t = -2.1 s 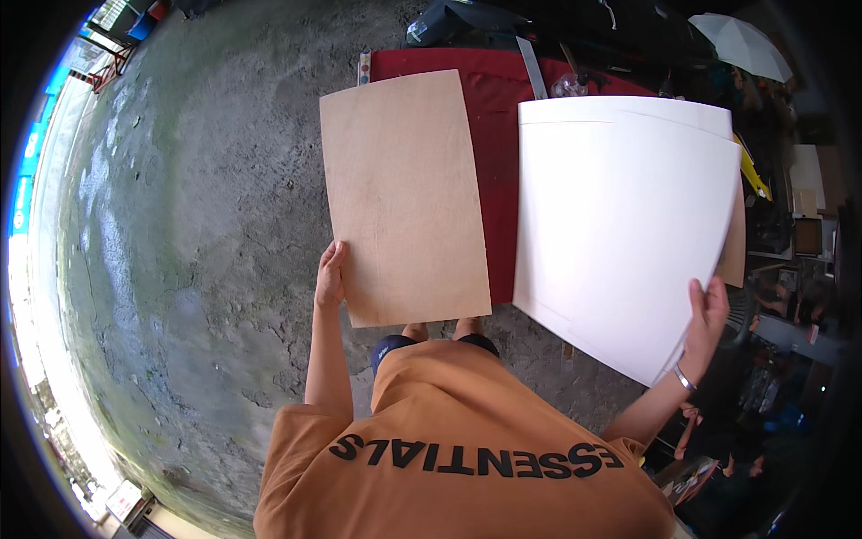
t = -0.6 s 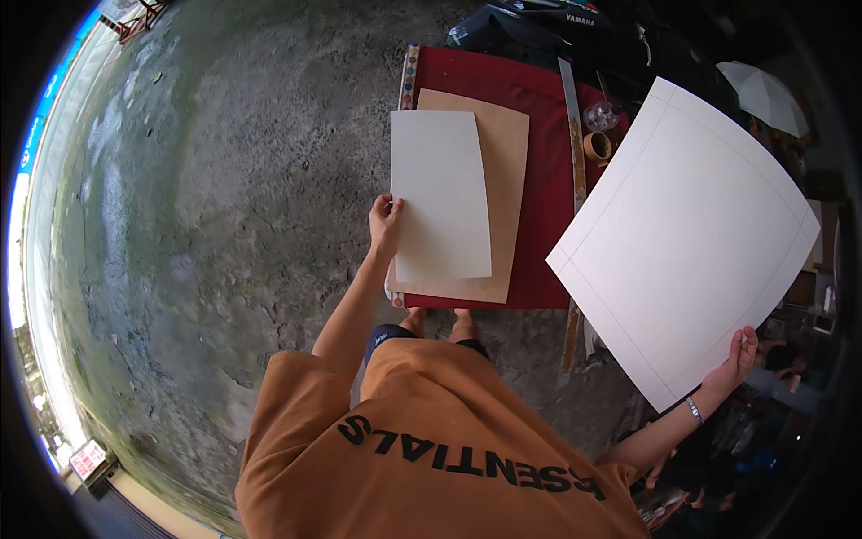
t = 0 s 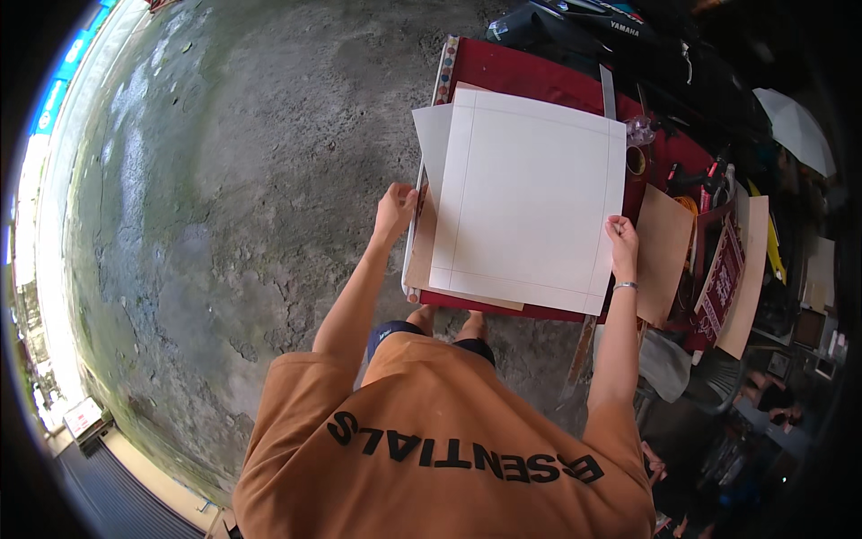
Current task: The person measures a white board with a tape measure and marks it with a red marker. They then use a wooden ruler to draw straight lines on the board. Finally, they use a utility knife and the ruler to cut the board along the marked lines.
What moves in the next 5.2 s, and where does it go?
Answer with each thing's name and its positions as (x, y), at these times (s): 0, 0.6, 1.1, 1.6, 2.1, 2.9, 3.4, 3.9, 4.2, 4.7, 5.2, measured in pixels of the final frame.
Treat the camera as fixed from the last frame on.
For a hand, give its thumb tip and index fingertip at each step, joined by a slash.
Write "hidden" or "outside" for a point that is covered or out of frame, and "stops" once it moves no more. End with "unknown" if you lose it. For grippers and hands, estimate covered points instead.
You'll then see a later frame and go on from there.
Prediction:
small white board: (432, 141) (418, 154) (418, 159) (416, 160) (415, 149) stops
large white board with red lines: (529, 199) (511, 193) (514, 200) (507, 198) (519, 199) stops
small stained plywood sheet: (661, 256) (661, 256) (661, 256) (661, 256) (661, 256) (661, 256) (653, 256) (653, 255) (636, 264) (665, 260) (665, 260)
long wooden ruler: hidden hidden hidden hidden (644, 343) (644, 343) (647, 327) (659, 272) (655, 269) (667, 254) (697, 273)
left hand: (407, 190)/(400, 188) (412, 172)/(401, 161) (405, 181)/(390, 162) (404, 184)/(394, 174) (377, 193)/(369, 185) (515, 271)/(510, 265) (597, 289)/(586, 286) (547, 284)/(544, 279) (540, 289)/(537, 286) (597, 285)/(586, 287) (660, 252)/(655, 276)
right hand: (605, 223)/(608, 219) (584, 210)/(588, 205) (583, 217)/(587, 208) (581, 217)/(585, 209) (593, 299)/(598, 299) (623, 334)/(636, 339) (620, 340)/(623, 344) (613, 357)/(612, 362) (602, 364)/(599, 371) (598, 382)/(595, 389) (627, 340)/(619, 339)

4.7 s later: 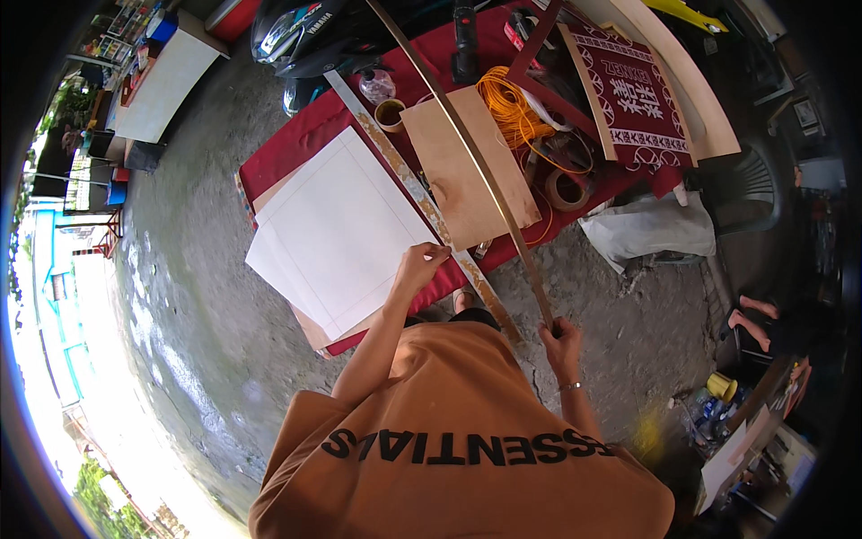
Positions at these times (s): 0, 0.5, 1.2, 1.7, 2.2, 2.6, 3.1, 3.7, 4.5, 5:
small stained plywood sheet: (470, 167) (470, 167) (533, 143) stops
long wooden ruler: (474, 155) (374, 198) (285, 290) (267, 316) (247, 361) (224, 374) (202, 377) (216, 318) (250, 283) (255, 284)
yellow utility knife: (460, 153) (460, 153) (460, 153) (457, 149) (476, 171) (419, 275) (308, 364) (317, 311) (335, 298) (327, 303)
left hand: (444, 243)/(443, 252) (370, 203)/(406, 219) (296, 302)/(335, 295) (285, 330)/(322, 316) (265, 368)/(295, 352) (242, 370)/(269, 362) (235, 372)/(261, 373) (250, 334)/(275, 340) (271, 299)/(294, 308) unknown
right hand: (541, 326)/(548, 333) (522, 270)/(524, 270) (601, 204)/(597, 198) (464, 167)/(470, 157) (491, 179)/(491, 152) (433, 267)/(443, 275) (317, 359)/(334, 359) (324, 309)/(345, 327) (344, 302)/(352, 315) (336, 309)/(346, 318)

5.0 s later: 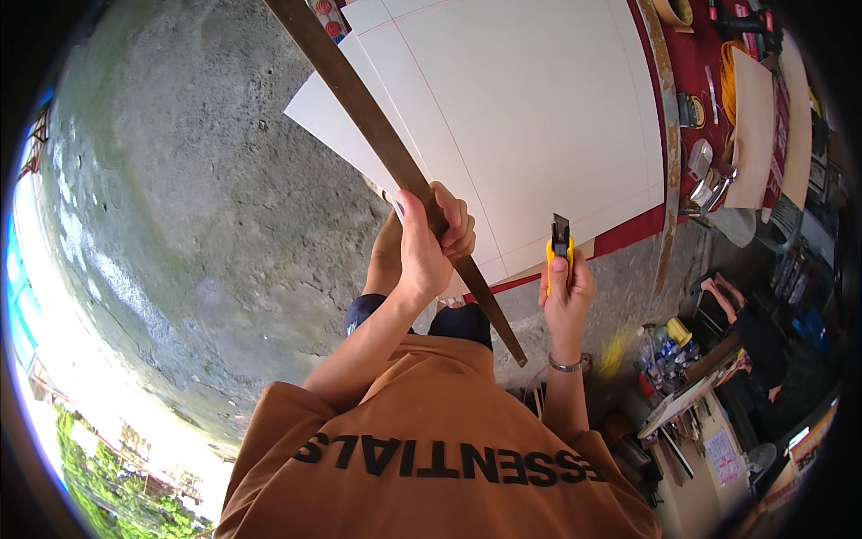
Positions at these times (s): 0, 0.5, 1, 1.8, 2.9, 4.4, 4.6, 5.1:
long wooden ruler: (417, 190) (431, 189) (445, 143) (440, 150) (439, 154) (442, 165) (441, 159) (429, 157)
yellow utility knife: (560, 248) (557, 316) (518, 323) (508, 309) stops
right hand: (556, 253)/(548, 261) (522, 311)/(533, 304) (505, 306)/(517, 307) (493, 293)/(508, 295) (495, 300)/(508, 295) (492, 298)/(506, 280) stops

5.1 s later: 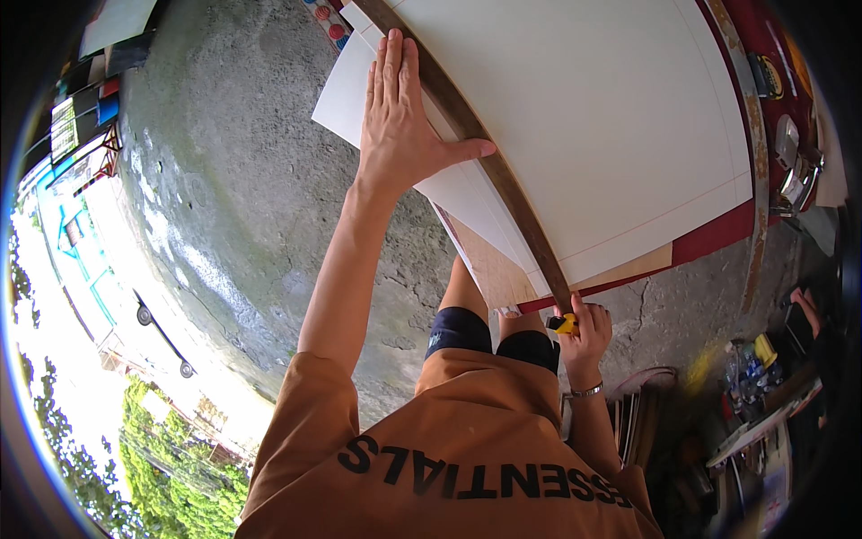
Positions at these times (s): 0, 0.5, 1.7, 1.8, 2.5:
long wooden ruler: (485, 151) (486, 151) (509, 182) (508, 179) hidden
yellow utility knife: (563, 323) (563, 322) (534, 120) (521, 102) (452, 32)
right hand: (558, 310)/(574, 296) (557, 309)/(574, 294) (518, 122)/(514, 90) (498, 91)/(494, 63) (426, 20)/(427, 8)

